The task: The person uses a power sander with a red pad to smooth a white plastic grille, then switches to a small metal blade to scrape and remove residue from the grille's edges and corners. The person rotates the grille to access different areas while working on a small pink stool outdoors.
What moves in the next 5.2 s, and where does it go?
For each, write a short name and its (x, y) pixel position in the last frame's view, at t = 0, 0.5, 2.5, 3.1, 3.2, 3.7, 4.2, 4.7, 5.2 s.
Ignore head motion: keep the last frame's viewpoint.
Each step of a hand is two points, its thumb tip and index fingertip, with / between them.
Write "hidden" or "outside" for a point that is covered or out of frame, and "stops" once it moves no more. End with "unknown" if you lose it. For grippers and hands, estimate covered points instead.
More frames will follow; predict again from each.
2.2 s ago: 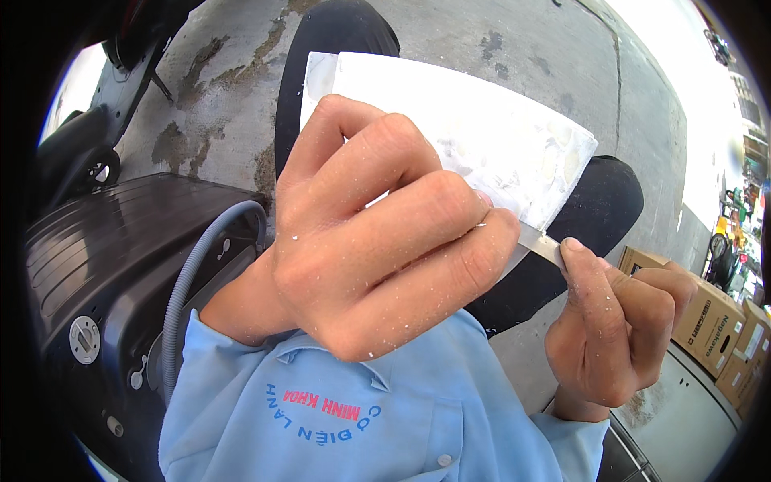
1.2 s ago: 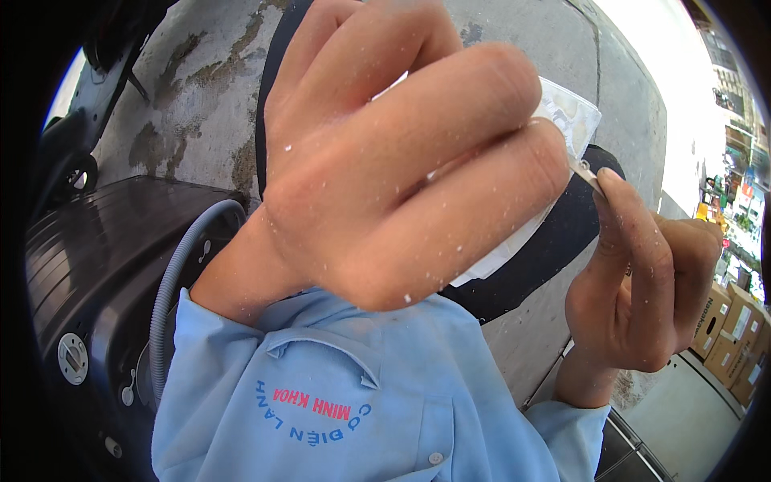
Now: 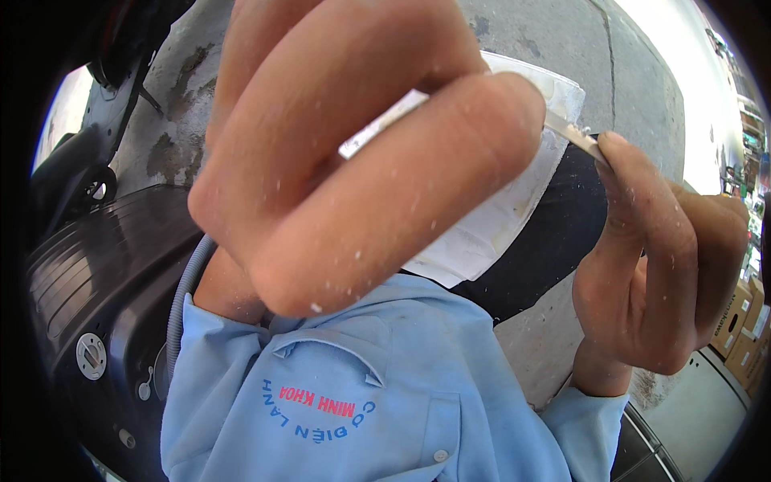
white plastic grille housing: (494, 199) (494, 199) (494, 199) (494, 199) (494, 199) (452, 139) (459, 137) stops
small metal blade: (571, 133) (532, 159) (556, 159) (525, 261) (560, 209) (514, 90) (538, 118) (515, 149) (494, 203)
left hand: (479, 114)/(511, 93) (459, 147)/(480, 129) (464, 136)/(499, 118) (535, 302)/(558, 273) (564, 250)/(559, 124) outside/(389, 69) outside/(399, 64) outside/(395, 63) outside/(392, 53)
right hand: (596, 174)/(610, 146) (573, 181)/(577, 162) (605, 192)/(604, 172) (522, 256)/(540, 236) (556, 214)/(580, 195) (547, 127)/(555, 77) (545, 137)/(558, 109) (531, 149)/(540, 120) (520, 195)/(522, 158)

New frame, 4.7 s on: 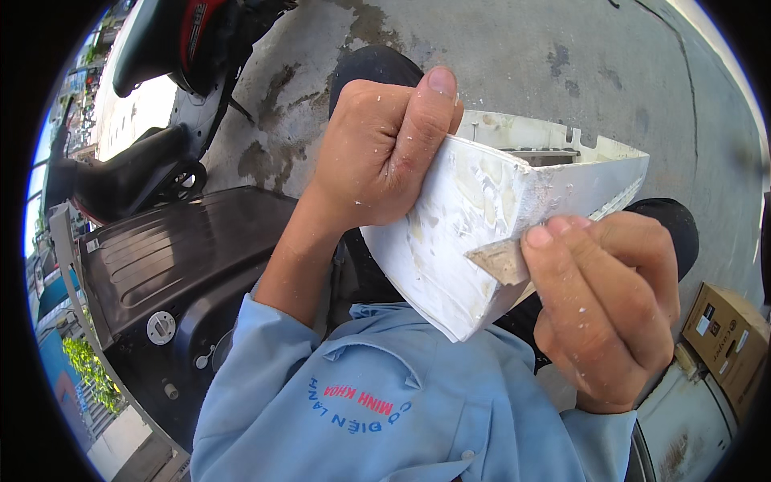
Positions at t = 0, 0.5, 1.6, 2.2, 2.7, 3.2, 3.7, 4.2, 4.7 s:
white plastic grille housing: (506, 205) (508, 201) (499, 220) (508, 215) (509, 212) (514, 206) (513, 216) (506, 215) (516, 206)
small metal blade: (510, 259) (482, 305) (488, 331) (485, 278) (512, 246) (498, 286) (519, 240) (547, 168) (592, 183)
left hand: (442, 75)/(428, 145) (433, 61)/(428, 132) (439, 83)/(423, 152) (426, 82)/(418, 155) (425, 86)/(414, 158) (424, 87)/(413, 163) (421, 104)/(411, 172) (429, 126)/(416, 191) (421, 115)/(410, 189)
right hand: (540, 250)/(528, 240) (520, 294)/(509, 272) (526, 303)/(514, 295) (529, 263)/(509, 256) (544, 248)/(529, 236) (549, 256)/(531, 250) (553, 223)/(546, 214) (578, 196)/(582, 170) (574, 216)/(587, 209)

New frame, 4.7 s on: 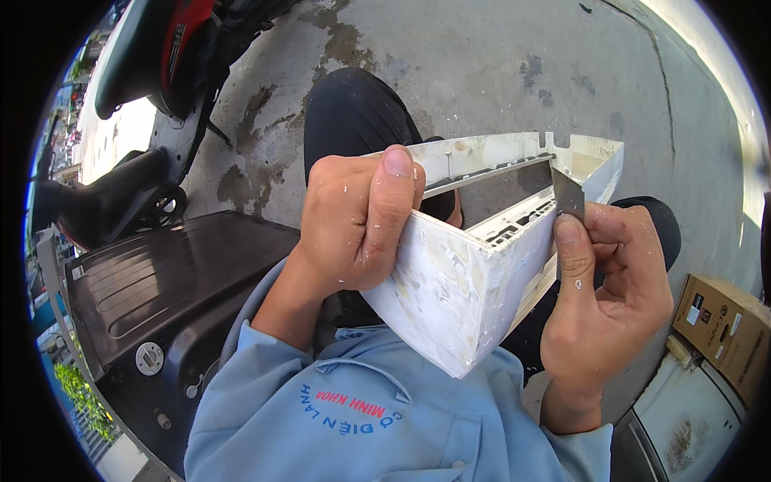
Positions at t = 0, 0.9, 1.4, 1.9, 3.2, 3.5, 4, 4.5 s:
white plastic grille housing: (494, 229) (528, 275) (523, 274) (533, 253) (492, 260) (496, 266) (489, 266) (486, 270)
small metal blade: (569, 202) (569, 301) (601, 286) (650, 238) (506, 325) (526, 309) (551, 288) (577, 332)
left hand: (395, 147)/(388, 219) (443, 208)/(415, 261) (434, 209)/(428, 247) (500, 341)/(507, 241) (414, 196)/(391, 228) (418, 191)/(398, 223) (407, 192)/(393, 227) (418, 186)/(394, 222)
right hand: (552, 236)/(565, 228) (562, 327)/(568, 323) (610, 291)/(615, 284) (655, 238)/(659, 226) (534, 329)/(531, 324) (554, 317)/(539, 308) (563, 296)/(554, 311) (542, 342)/(547, 348)

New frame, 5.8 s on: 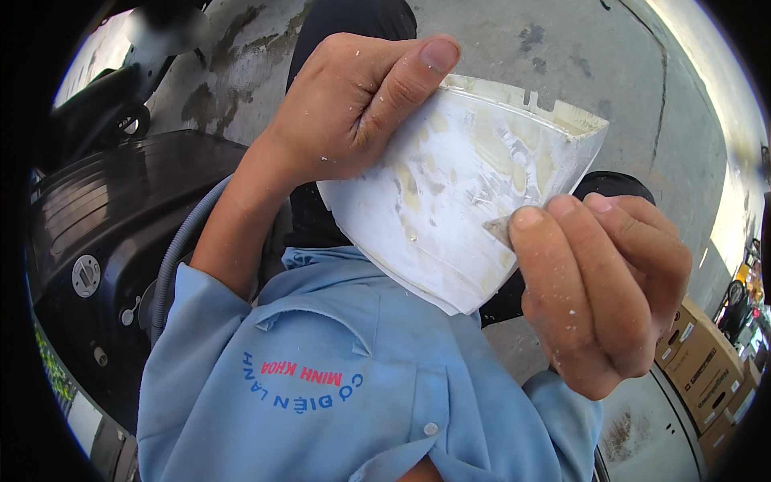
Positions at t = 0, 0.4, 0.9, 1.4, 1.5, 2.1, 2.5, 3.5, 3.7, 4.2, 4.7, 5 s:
white plastic grille housing: (470, 181) (474, 174) (491, 180) (494, 181) (499, 184) (474, 178) (527, 145) (498, 148) (484, 148) (491, 178) (493, 190) (493, 190)
small metal blade: (502, 229) (541, 193) (553, 267) (534, 261) (585, 220) (494, 162) (648, 235) (607, 174) (617, 166) (589, 287) (638, 228) (652, 207)
left hand: (428, 43)/(385, 98) (425, 41)/(382, 93) (418, 43)/(375, 101) (422, 44)/(391, 97) (427, 43)/(396, 98) (383, 40)/(368, 107) (406, 64)/(411, 31) outside/(463, 64) (524, 8)/(466, 40) (493, 314)/(487, 232) (528, 185)/(582, 94) (332, 73)/(334, 52)
right hand: (508, 243)/(527, 228) (547, 207)/(552, 208) (537, 252)/(543, 262) (523, 281)/(539, 271) (551, 243)/(571, 230) (544, 205)/(557, 176) (653, 241)/(661, 221) (607, 180)/(602, 163) (615, 174)/(602, 156) (572, 270)/(562, 274) (628, 245)/(604, 244) (650, 208)/(627, 217)

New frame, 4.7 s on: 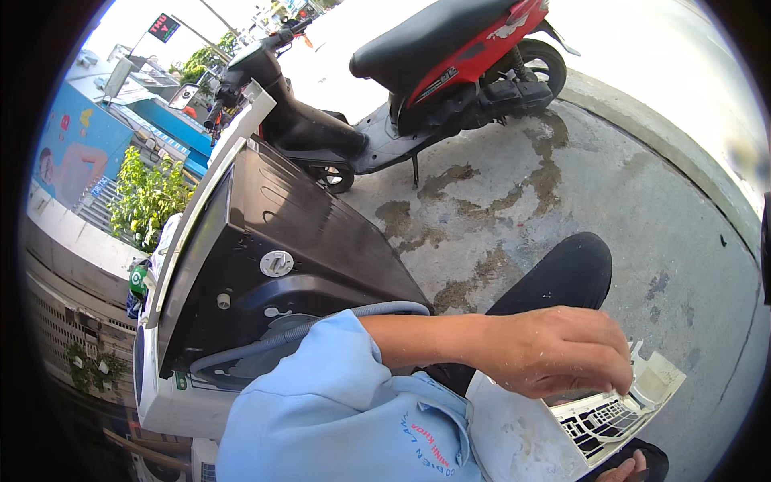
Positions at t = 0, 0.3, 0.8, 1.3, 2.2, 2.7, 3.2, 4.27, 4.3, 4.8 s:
small metal blade: (647, 448) (669, 437) (624, 452) (615, 475) (584, 479) (602, 467) (599, 480) (597, 476) (598, 475) (589, 469)
left hand: (584, 404)/(618, 373) (515, 291)/(520, 271) (654, 320)/(653, 301) (615, 472)/(635, 442) (582, 476)/(599, 436) (599, 468)/(621, 429) (594, 481)/(617, 440) (626, 474)/(617, 448) (626, 472)/(617, 447) (605, 473)/(603, 448)
right hand: (637, 461)/(623, 460) (666, 437)/(649, 445) (625, 462)/(629, 459) outside/(599, 480) outside (596, 476)/outside outside outside outside (571, 481)/outside

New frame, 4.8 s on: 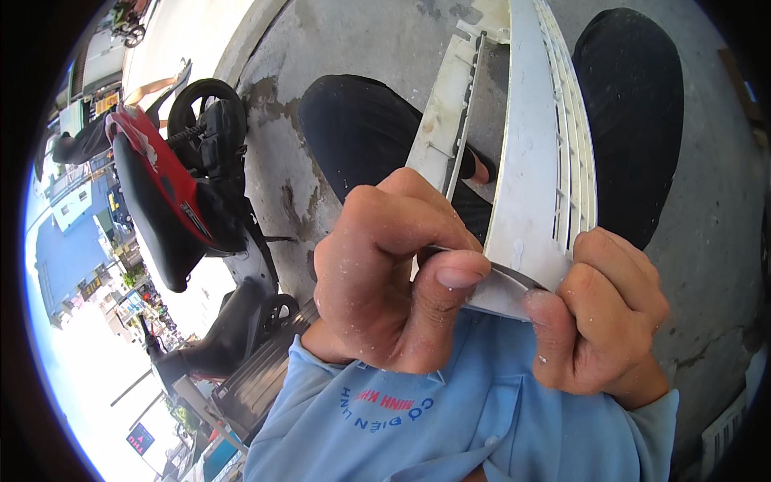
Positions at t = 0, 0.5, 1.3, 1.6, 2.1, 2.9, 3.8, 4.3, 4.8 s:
small metal blade: (501, 269) (514, 231) (516, 253) (522, 287) (529, 277) (541, 250) (538, 273) (550, 238) (540, 285)
left hand: (478, 287)/(445, 243) (474, 218)/(458, 212) (476, 240)/(457, 234) (490, 286)/(465, 274) (504, 277)/(477, 255) (513, 248)/(484, 245) (520, 267)/(493, 264) (530, 237)/(506, 236) (536, 290)/(501, 273)
right hand: (528, 295)/(578, 314) (546, 253)/(589, 282) (545, 267)/(589, 286) (525, 313)/(587, 308) (560, 289)/(595, 297) (574, 260)/(603, 285) (558, 285)/(598, 299) (565, 262)/(605, 286) (555, 292)/(597, 302)

